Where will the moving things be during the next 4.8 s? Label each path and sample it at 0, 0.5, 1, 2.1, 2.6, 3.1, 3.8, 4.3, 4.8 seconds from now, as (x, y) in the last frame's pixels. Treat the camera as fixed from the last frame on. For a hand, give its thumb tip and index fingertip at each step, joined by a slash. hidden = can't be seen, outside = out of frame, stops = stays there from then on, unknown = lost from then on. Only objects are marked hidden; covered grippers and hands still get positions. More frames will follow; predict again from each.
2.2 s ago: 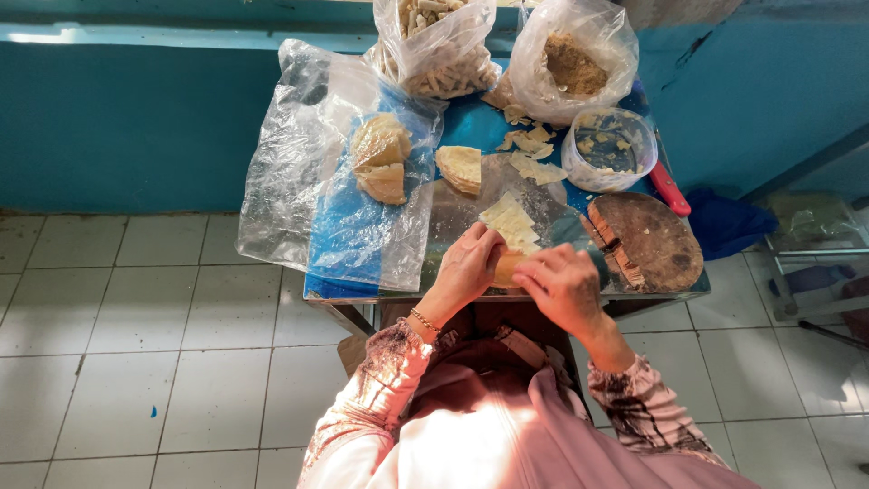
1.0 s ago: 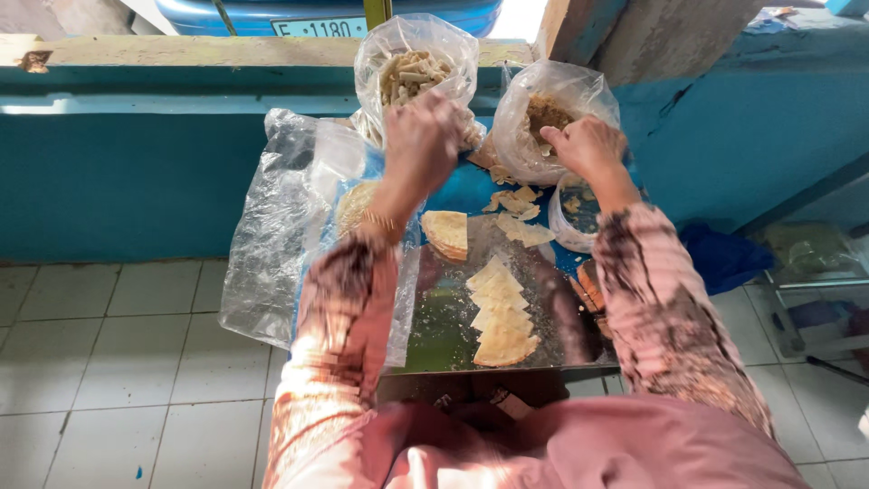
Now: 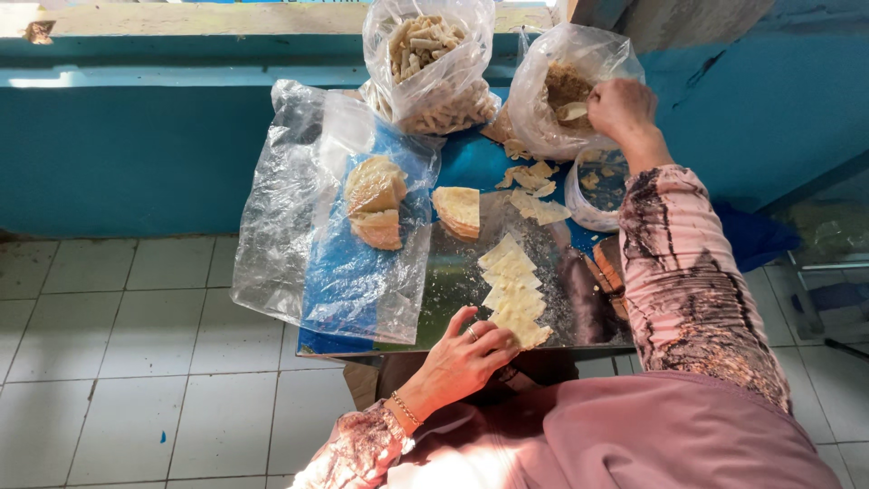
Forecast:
small white plastic spoon: (574, 110) (573, 184) (527, 315) hidden (585, 197) (530, 317) (533, 318) (544, 301) (580, 110)
left hand: (498, 360)/(515, 349) (496, 346)/(502, 331) (501, 334)/(498, 325) (500, 347)/(496, 337) (499, 347)/(498, 336) (505, 337)/(506, 310) (506, 339)/(505, 313) (505, 336)/(502, 317) (488, 337)/(487, 331)
right hand: (594, 96)/(591, 98) (598, 180)/(594, 177) (559, 321)/(542, 305) (581, 105)/(573, 98) (606, 190)/(603, 187) (559, 314)/(544, 303) (568, 322)/(548, 307) (565, 292)/(561, 283) (604, 107)/(603, 83)

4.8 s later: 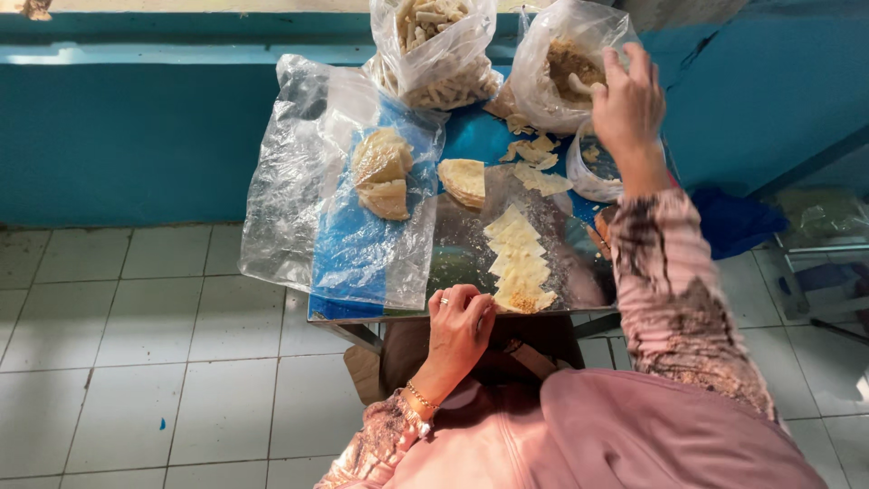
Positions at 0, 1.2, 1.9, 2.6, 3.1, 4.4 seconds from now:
left hand: (490, 308)/(490, 302) (514, 317)/(512, 296) (510, 285)/(503, 277) (508, 299)/(506, 299) (507, 293)/(509, 290) (506, 288)/(505, 292)
right hand: (603, 83)/(602, 59) (528, 303)/(539, 283) (521, 289)/(523, 281) (521, 297)/(525, 293) stops

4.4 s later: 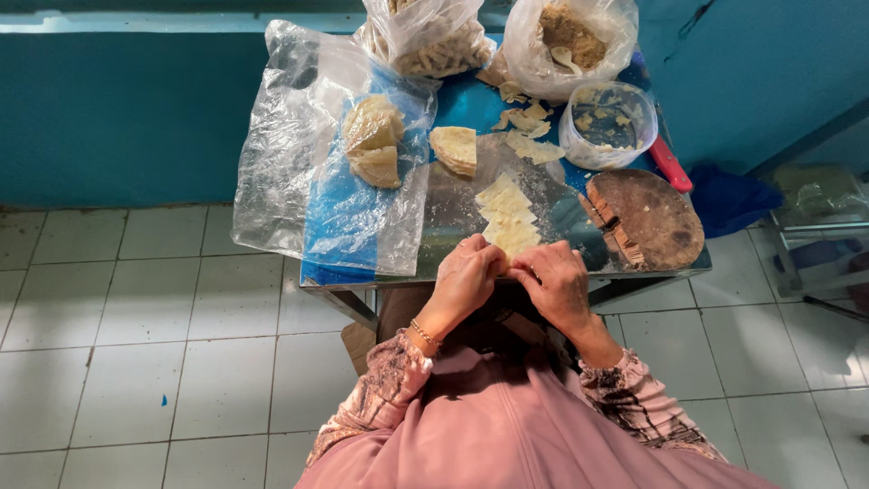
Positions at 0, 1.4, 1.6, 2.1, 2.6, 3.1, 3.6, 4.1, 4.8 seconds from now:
small white plastic spoon: (565, 60) (565, 60) (565, 60) (565, 60) (565, 60) (572, 65) (579, 69) (527, 245) (531, 241)
thin pastry wrapper wedge: (508, 270) (512, 270) (505, 270) (477, 75) hidden hidden hidden hidden hidden
left hand: (500, 262)/(498, 265) (503, 271)/(500, 267) (507, 271)/(500, 271) (486, 236)/(481, 222) (507, 300)/(512, 285) (506, 301)/(506, 284) (492, 284)/(495, 267) (497, 273)/(505, 249) (499, 280)/(499, 259)
right hand: (510, 269)/(518, 261) (516, 283)/(519, 263) (512, 280)/(513, 265) (490, 90)/(493, 88) (575, 46)/(590, 50) (590, 66)/(587, 68) (606, 80)/(601, 84) (546, 242)/(545, 237) (549, 239)/(551, 235)

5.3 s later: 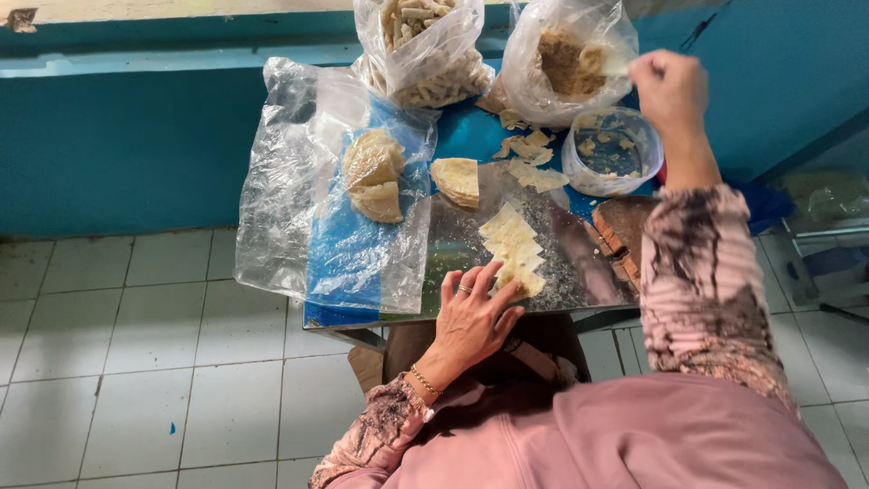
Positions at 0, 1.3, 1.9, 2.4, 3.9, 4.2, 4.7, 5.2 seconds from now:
small white plastic spoon: (610, 62) (581, 93) stops
thin pastry wrapper wedge: (523, 284) (520, 290) (515, 295) (515, 303) (523, 300) (522, 301) (525, 299) (518, 306)
left hand: (520, 310)/(515, 283) (505, 299)/(502, 287) (502, 296)/(504, 295) (503, 297)/(503, 293) (515, 295)/(515, 292) (511, 298)/(513, 293) (512, 288)/(510, 286) (510, 297)/(508, 293)
right hand: (634, 60)/(636, 64) (527, 295)/(531, 274) (519, 294)/(523, 289) (516, 296)/(517, 289) (613, 178)/(615, 172) (562, 270)/(534, 265) (539, 295)/(537, 278) (523, 300)/(528, 291)

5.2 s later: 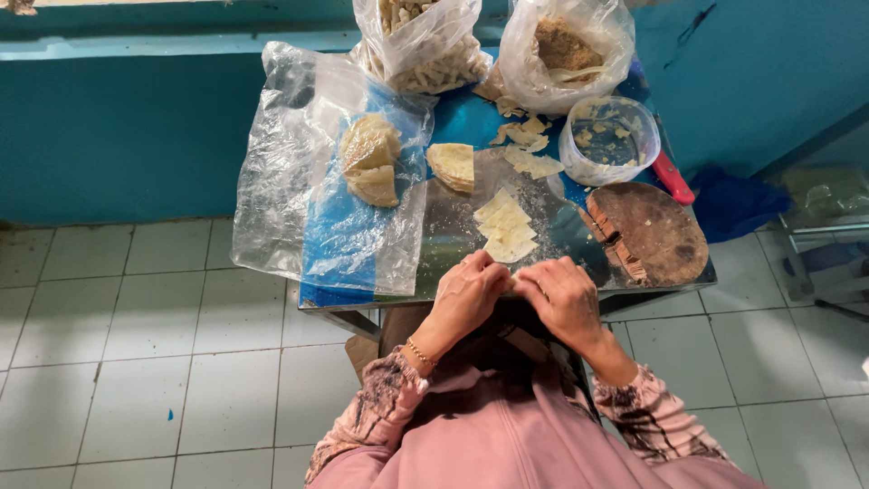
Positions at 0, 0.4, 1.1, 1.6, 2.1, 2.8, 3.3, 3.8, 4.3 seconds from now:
small white plastic spoon: (578, 72) (578, 72) (578, 72) (578, 72) (578, 72) (578, 72) (578, 72) (578, 72) (577, 90)
thin pastry wrapper wedge: (512, 283) (521, 277) (504, 122) hidden hidden hidden hidden hidden hidden
left hand: (506, 282)/(504, 278) (510, 283)/(508, 282) (489, 252)/(488, 250) (502, 270)/(489, 266) (485, 256)/(483, 254) (488, 265)/(493, 258) (488, 267)/(496, 257) (490, 266)/(495, 258) (497, 271)/(487, 274)
right hand: (519, 285)/(525, 276) (529, 280)/(523, 267) (518, 133)/(513, 126) (504, 96)/(498, 81) (619, 186)/(618, 177) (523, 226)/(523, 218) (536, 261)/(510, 242) (555, 244)/(541, 231) (592, 88)/(596, 77)

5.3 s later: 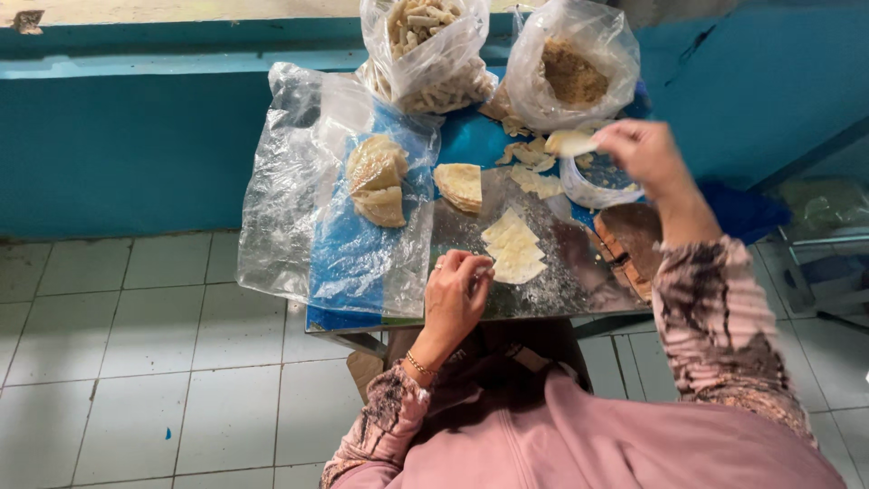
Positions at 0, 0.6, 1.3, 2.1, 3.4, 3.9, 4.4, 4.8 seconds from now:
small white plastic spoon: (576, 143) (522, 261) (532, 249) (540, 238) (574, 84) stops
thin pastry wrapper wedge: (519, 268) (519, 268) (519, 268) (519, 268) (519, 268) (522, 272) (523, 286) (520, 291)
left hand: (491, 273)/(487, 264) (499, 277)/(510, 263) (495, 291)/(498, 279) (494, 278)/(496, 266) (502, 279)/(493, 276) (500, 267)/(492, 265) (501, 279)/(495, 275) (506, 299)/(506, 284)
right hand: (600, 140)/(596, 141) (546, 260)/(539, 250) (592, 83)/(591, 86) (566, 224)/(564, 223) (549, 258)/(552, 253) (526, 263)/(536, 259) (533, 279)/(538, 273) (522, 301)/(525, 285)

